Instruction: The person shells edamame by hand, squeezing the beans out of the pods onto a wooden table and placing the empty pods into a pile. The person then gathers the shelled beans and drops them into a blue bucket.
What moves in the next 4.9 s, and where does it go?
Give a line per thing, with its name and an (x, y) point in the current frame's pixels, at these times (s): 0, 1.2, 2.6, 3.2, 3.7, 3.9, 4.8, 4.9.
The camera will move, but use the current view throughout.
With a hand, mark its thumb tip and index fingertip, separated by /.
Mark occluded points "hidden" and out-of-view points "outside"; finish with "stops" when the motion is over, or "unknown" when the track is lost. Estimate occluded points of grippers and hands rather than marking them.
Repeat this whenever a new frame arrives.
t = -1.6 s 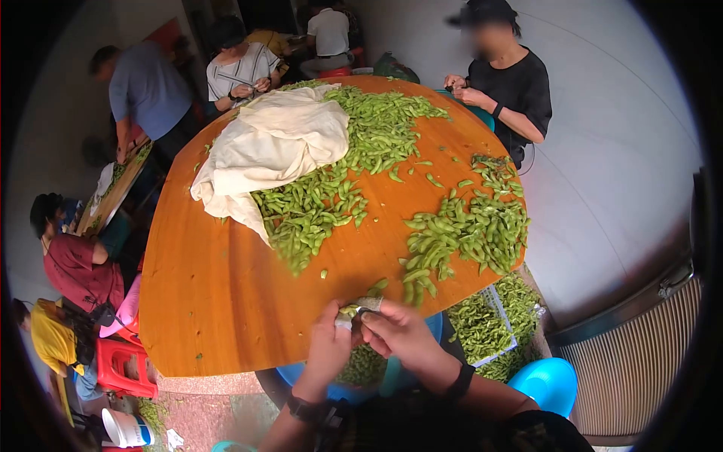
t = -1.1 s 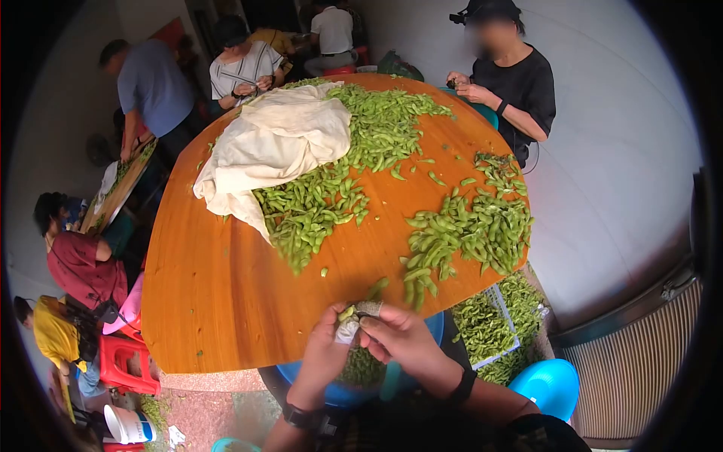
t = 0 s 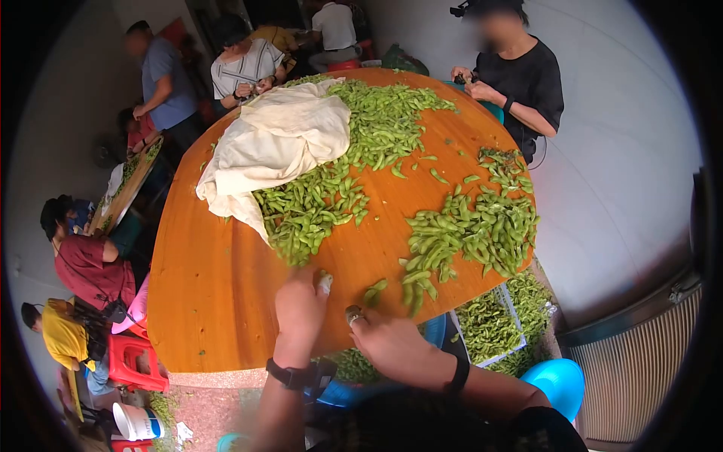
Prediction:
green edamame pod: hidden hidden (360, 306) (442, 244) hidden hidden hidden hidden
green edamame pod: hidden hidden hidden hidden (358, 267) (372, 282) (366, 304) (364, 302)
left hand: (323, 281)/(318, 275) (305, 260)/(302, 250) (362, 309)/(359, 302) (328, 281)/(324, 272) (349, 280)/(355, 264) (357, 295)/(365, 278) (353, 307)/(362, 294) (352, 303)/(360, 292)
right hand: (367, 332)/(363, 319) (435, 276)/(438, 269) (372, 312)/(362, 312) (448, 261)/(443, 258) (400, 289)/(389, 282) (384, 297)/(375, 300) (379, 314)/(371, 312) (377, 312)/(371, 311)

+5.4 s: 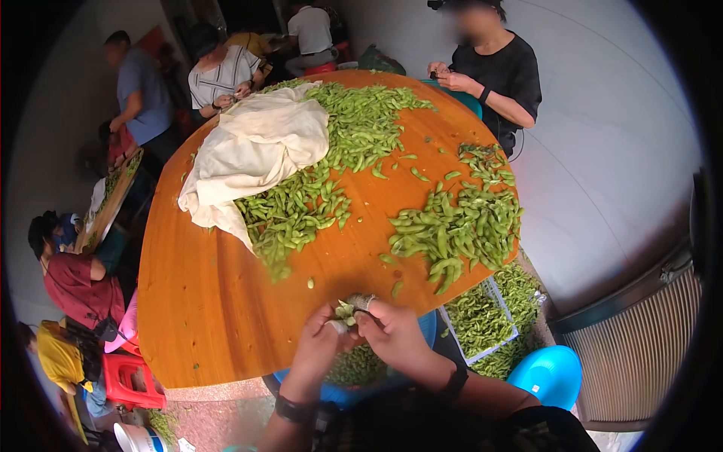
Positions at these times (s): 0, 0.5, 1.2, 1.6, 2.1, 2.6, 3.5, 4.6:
green edamame pod: (346, 312) (420, 240) hidden hidden hidden hidden hidden hidden
green edamame pod: hidden hidden (342, 279) (352, 301) (343, 309) (317, 323) (316, 324) hidden
left hand: (343, 316)/(350, 309) (331, 316)/(336, 302) (335, 286)/(339, 275) (347, 315)/(349, 300) (340, 320)/(338, 305) (312, 333)/(312, 322) (316, 331)/(317, 318) (280, 290)/(277, 280)
right hand: (358, 318)/(350, 311) (427, 255)/(419, 252) (377, 290)/(363, 286) (365, 311)/(359, 318) (357, 320)/(349, 325) (327, 339)/(318, 339) (330, 334)/(324, 330) (414, 272)/(407, 260)

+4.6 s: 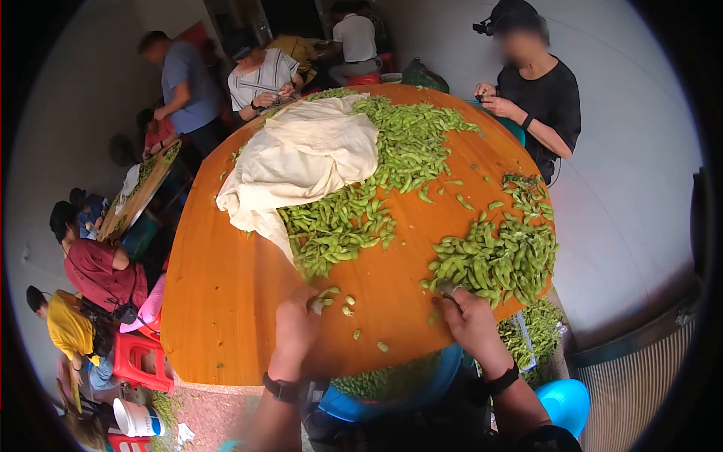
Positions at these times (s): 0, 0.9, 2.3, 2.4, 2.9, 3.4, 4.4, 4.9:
green edamame pod: (328, 293) (380, 342) (372, 355) (375, 356) (387, 359) (388, 360) (384, 361) (445, 291)
left hand: (318, 304)/(316, 294) (371, 352)/(375, 334) (370, 357)/(367, 339) (374, 360)/(371, 338) (380, 369)/(383, 343) (380, 367)/(386, 346) (377, 365)/(389, 361) (377, 384)/(387, 370)
right hand: (452, 300)/(447, 288) (391, 350)/(382, 352) (396, 374)/(393, 369) (400, 371)/(398, 368) (399, 372)/(403, 374) (399, 370)/(400, 369) (399, 365)/(391, 363) (466, 301)/(455, 294)

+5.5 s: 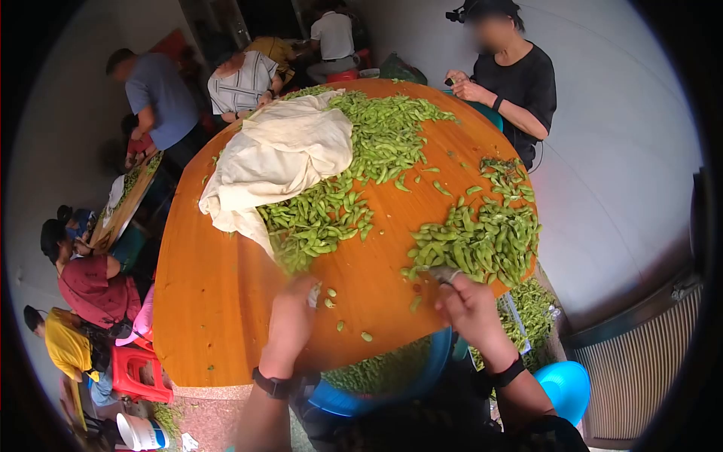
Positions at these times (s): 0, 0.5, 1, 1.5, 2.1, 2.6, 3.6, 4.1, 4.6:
green edamame pod: hidden hidden hidden hidden hidden (346, 308) (376, 341) (368, 346) hidden
left hand: (309, 294)/(315, 280) (358, 341)/(362, 323) (367, 354)/(372, 332) (366, 358)/(366, 336) (286, 307)/(295, 294) (343, 322)/(348, 299) (372, 352)/(374, 331) (368, 360)/(371, 337) (371, 384)/(380, 377)
right hand: (445, 292)/(432, 278) (378, 343)/(370, 348) (383, 348)/(376, 347) (379, 355)/(373, 349) (450, 281)/(443, 278) (389, 325)/(376, 319) (386, 353)/(382, 351) (383, 359)/(382, 360) (444, 291)/(441, 285)

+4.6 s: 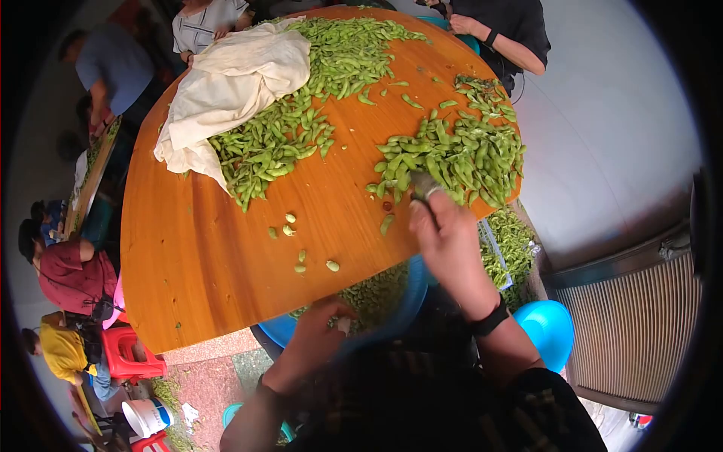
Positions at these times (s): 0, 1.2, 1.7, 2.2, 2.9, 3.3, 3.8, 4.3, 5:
green edamame pod: hidden hidden (325, 246) (346, 266) (343, 264) (338, 267) (333, 267) (324, 268) hidden
left hand: (344, 324)/(353, 314) (257, 211)/(254, 199) (317, 260)/(319, 237) (345, 285)/(346, 252) (339, 281)/(341, 260) (330, 273)/(335, 255) (334, 275)/(334, 252) (320, 273)/(328, 261) (269, 181)/(271, 170)
right hand: (420, 205)/(416, 198) (470, 238)/(480, 227) (370, 260)/(352, 243) (364, 282)/(358, 288) (362, 269)/(351, 267) (356, 265)/(346, 269) (351, 272)/(343, 279) (341, 276)/(330, 277) (419, 190)/(412, 197)

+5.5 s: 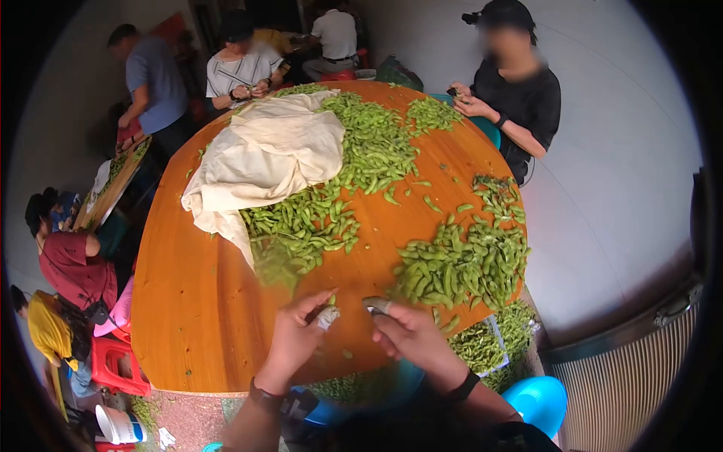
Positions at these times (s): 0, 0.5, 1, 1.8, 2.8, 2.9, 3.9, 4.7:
green edamame pod: (332, 301) (345, 327) (344, 335) (337, 345) (354, 332) (346, 343) (346, 355) (348, 359)
left hand: (333, 313)/(335, 296) (345, 340)/(346, 316) (336, 341)/(346, 323) (324, 344)/(329, 331) (323, 358)/(325, 333) (332, 356)/(329, 325) (336, 369)/(341, 352) (337, 367)/(342, 360)
right hand: (378, 320)/(369, 320) (357, 338)/(354, 348) (360, 340)/(350, 346) (347, 354)/(342, 356) (366, 338)/(360, 327) (350, 352)/(350, 345) (350, 357)/(353, 357) (357, 348)/(359, 352)

